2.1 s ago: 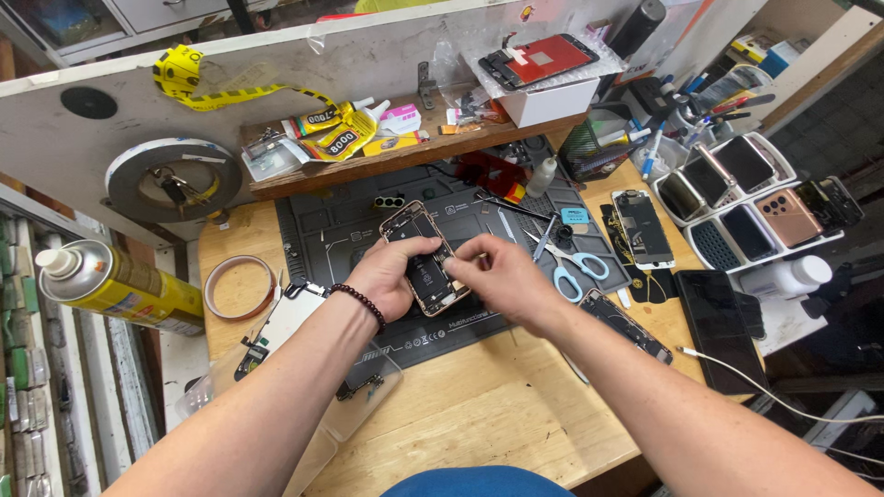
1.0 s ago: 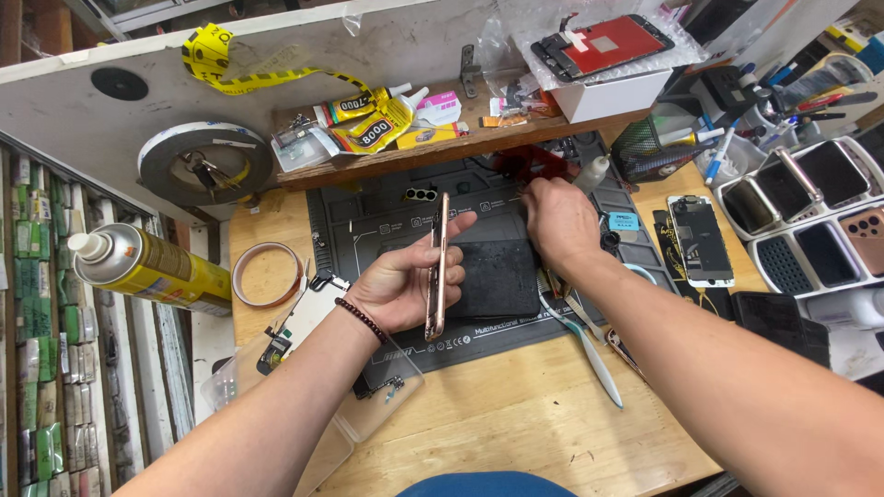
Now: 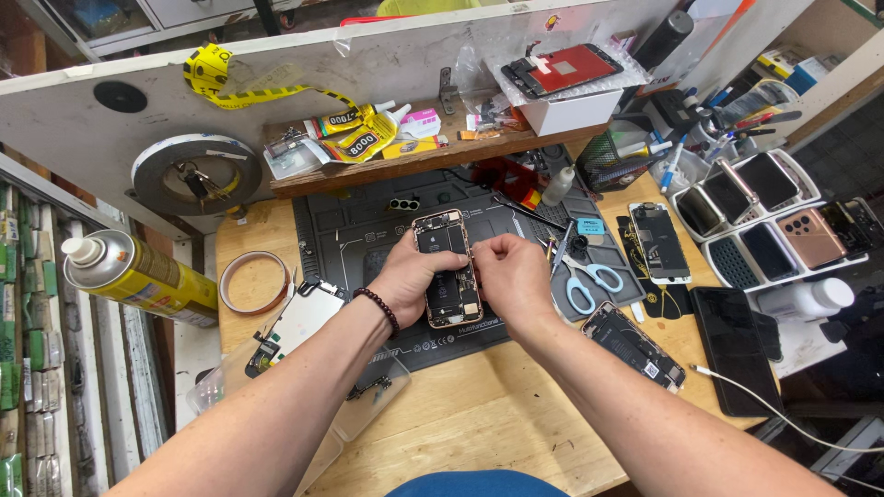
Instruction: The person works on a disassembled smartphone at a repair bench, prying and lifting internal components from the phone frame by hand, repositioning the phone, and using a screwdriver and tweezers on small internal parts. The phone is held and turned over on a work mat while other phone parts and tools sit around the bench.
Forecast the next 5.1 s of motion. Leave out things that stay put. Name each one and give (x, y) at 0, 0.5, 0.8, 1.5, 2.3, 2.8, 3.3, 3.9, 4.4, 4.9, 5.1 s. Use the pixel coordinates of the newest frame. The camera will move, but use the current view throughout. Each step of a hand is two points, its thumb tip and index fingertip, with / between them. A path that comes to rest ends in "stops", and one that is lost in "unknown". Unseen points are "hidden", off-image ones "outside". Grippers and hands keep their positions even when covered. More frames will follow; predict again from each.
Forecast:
gold precision screwdriver: (518, 225) (518, 225) (518, 225) (518, 225) (518, 225) (518, 225) (519, 236) (526, 203) (468, 272) (473, 245) (472, 246)
left hand: (464, 260)/(449, 232) (465, 262)/(452, 234) (464, 260)/(449, 235) (459, 246)/(444, 234) (468, 321)/(460, 262) (468, 319)/(460, 261) (468, 321)/(459, 261) (468, 316)/(455, 246) (431, 269)/(438, 272) (430, 270)/(437, 280) (426, 272)/(435, 280)
right hand: (478, 246)/(477, 256) (478, 253)/(475, 259) (473, 249)/(473, 260) (472, 262)/(470, 257) (480, 261)/(479, 257) (470, 270)/(478, 263) (520, 255)/(524, 248) (532, 218)/(527, 213) (480, 269)/(474, 261) (482, 228)/(479, 223) (477, 235)/(476, 214)

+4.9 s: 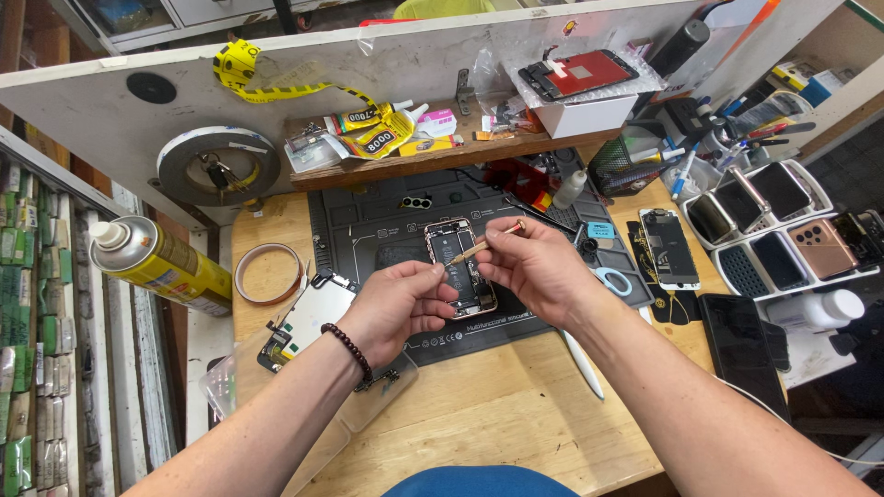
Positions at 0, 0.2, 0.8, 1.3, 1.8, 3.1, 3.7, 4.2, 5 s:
gold precision screwdriver: (483, 244) (481, 246) (448, 228) (495, 192) (526, 226) stops
silver precision screwdriver: hidden hidden hidden hidden hidden (491, 241) (477, 243) (454, 247) (461, 239)
left hand: (439, 268)/(446, 279) (436, 270)/(444, 279) (404, 259)/(407, 264) (422, 254)/(430, 256) (410, 267)/(414, 268) (450, 288)/(457, 284) (439, 284)/(438, 296) (419, 289)/(419, 302) (418, 288)/(418, 298)
right hand: (492, 229)/(489, 224) (487, 236)/(486, 215) (454, 218)/(461, 189) (486, 203)/(481, 202) (556, 225)/(570, 228) (491, 239)/(516, 191) (476, 237)/(498, 199) (453, 241)/(471, 206) (462, 230)/(490, 190)

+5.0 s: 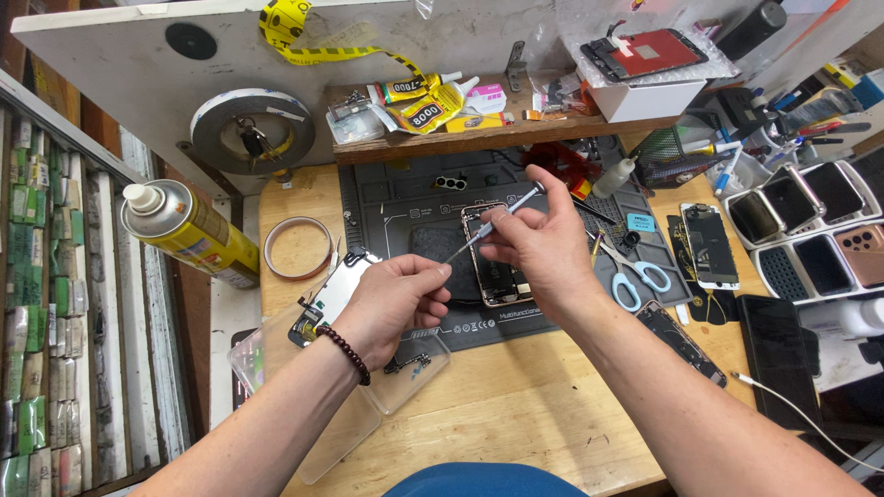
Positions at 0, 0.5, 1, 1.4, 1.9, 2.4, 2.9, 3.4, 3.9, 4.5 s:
silver precision screwdriver: (495, 222) (442, 196) (418, 206) (433, 203) (463, 210) (469, 216) (483, 210) (484, 211) (496, 215) (590, 228)
left hand: (445, 271)/(444, 280) (427, 271)/(425, 282) (412, 271)/(412, 282) (394, 257)/(390, 259) (409, 242)/(399, 233) (412, 241)/(404, 242) (429, 243)/(419, 246) (430, 242)/(420, 246) (443, 247)/(432, 248) (500, 303)/(500, 243)
right hand: (496, 214)/(524, 173) (432, 195)/(450, 175) (412, 204)/(428, 181) (429, 195)/(449, 173) (467, 198)/(487, 180) (474, 204)/(494, 183) (491, 195)/(513, 166) (490, 197)/(511, 167) (502, 201)/(522, 172) (579, 220)/(604, 183)

